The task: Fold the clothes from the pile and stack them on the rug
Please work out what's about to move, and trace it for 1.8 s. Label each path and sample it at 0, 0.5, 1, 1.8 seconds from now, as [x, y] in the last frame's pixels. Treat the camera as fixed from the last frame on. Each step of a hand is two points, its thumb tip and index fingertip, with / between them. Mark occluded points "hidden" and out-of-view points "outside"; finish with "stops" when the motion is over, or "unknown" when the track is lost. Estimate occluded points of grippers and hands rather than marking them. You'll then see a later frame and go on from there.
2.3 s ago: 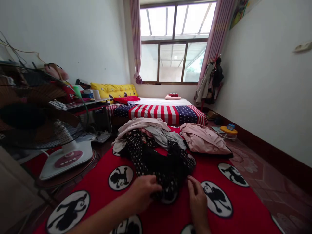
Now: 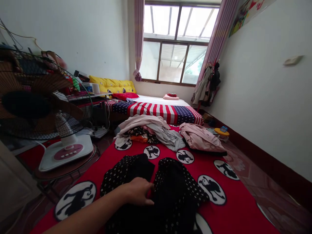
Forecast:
black top with polka-dot sleeves: [156, 195] [147, 203] [156, 184] [168, 205]
left hand: [152, 207]/[153, 194] [148, 185]/[153, 182] [120, 148]/[123, 146] outside

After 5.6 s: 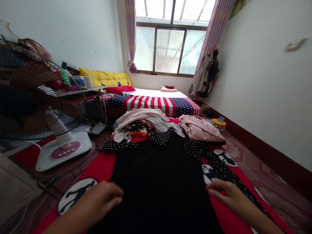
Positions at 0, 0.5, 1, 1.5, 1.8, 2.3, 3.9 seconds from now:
black top with polka-dot sleeves: [161, 182] [158, 169] [155, 165] [159, 171] [160, 175] [160, 175] hidden
right hand: [207, 193]/[207, 194] [173, 158]/[169, 153] [162, 146]/[160, 140] [177, 141]/[179, 136] [174, 151]/[175, 144] [171, 156]/[171, 147] [156, 166]/[158, 157]

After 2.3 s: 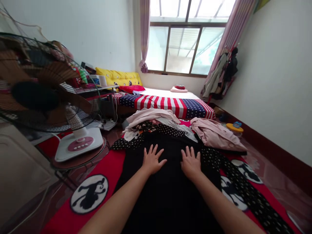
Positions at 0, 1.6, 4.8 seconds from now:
black top with polka-dot sleeves: [170, 182] hidden [183, 190]
right hand: [182, 163]/[182, 153] [166, 172]/[168, 162] [203, 146]/[200, 142]

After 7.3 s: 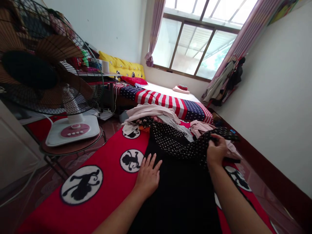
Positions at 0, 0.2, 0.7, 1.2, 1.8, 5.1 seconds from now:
black top with polka-dot sleeves: [179, 179] [177, 178] [176, 179] [176, 179] [176, 179] [170, 189]
left hand: [158, 171]/[162, 161] [157, 171]/[161, 161] [156, 170]/[159, 161] [161, 166]/[168, 158] [166, 150]/[166, 142] [125, 111]/[128, 109]
right hand: [208, 142]/[209, 136] [173, 154]/[167, 148] [157, 153]/[158, 145] [186, 166]/[183, 158] [176, 150]/[181, 143] [193, 219]/[187, 213]

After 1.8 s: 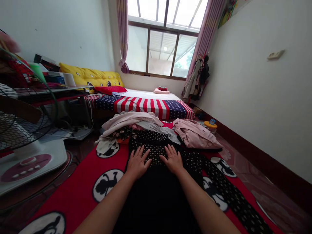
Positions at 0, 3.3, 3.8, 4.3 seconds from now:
black top with polka-dot sleeves: [158, 182] [149, 213] [150, 193] [145, 199]
left hand: [150, 159]/[149, 149] [86, 129]/[90, 126] [72, 165]/[68, 161] [104, 130]/[103, 122]
right hand: [161, 156]/[165, 147] outside [153, 157]/[157, 148] [155, 153]/[147, 151]

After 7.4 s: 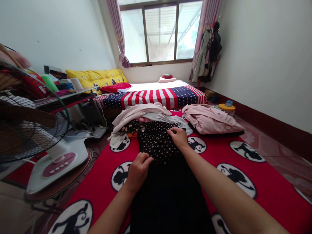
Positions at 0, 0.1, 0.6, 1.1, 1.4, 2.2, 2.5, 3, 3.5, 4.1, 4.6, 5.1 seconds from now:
black top with polka-dot sleeves: [167, 175] [166, 175] [169, 179] [168, 184] [168, 184] [168, 184] [168, 184] [168, 184] [168, 184] [174, 201] [170, 168] [170, 166]
left hand: [149, 160]/[155, 159] [148, 161]/[154, 160] [163, 148]/[166, 143] [168, 155]/[162, 140] [161, 157]/[159, 145] [147, 222]/[149, 197] outside outside/[182, 205] outside unknown
right hand: [167, 131]/[167, 133] [169, 132]/[171, 132] [179, 151]/[181, 143] [167, 154]/[167, 142] [173, 155]/[172, 143] outside/[198, 216] outside outside outside outside [182, 152]/[183, 151] [182, 147]/[184, 153]

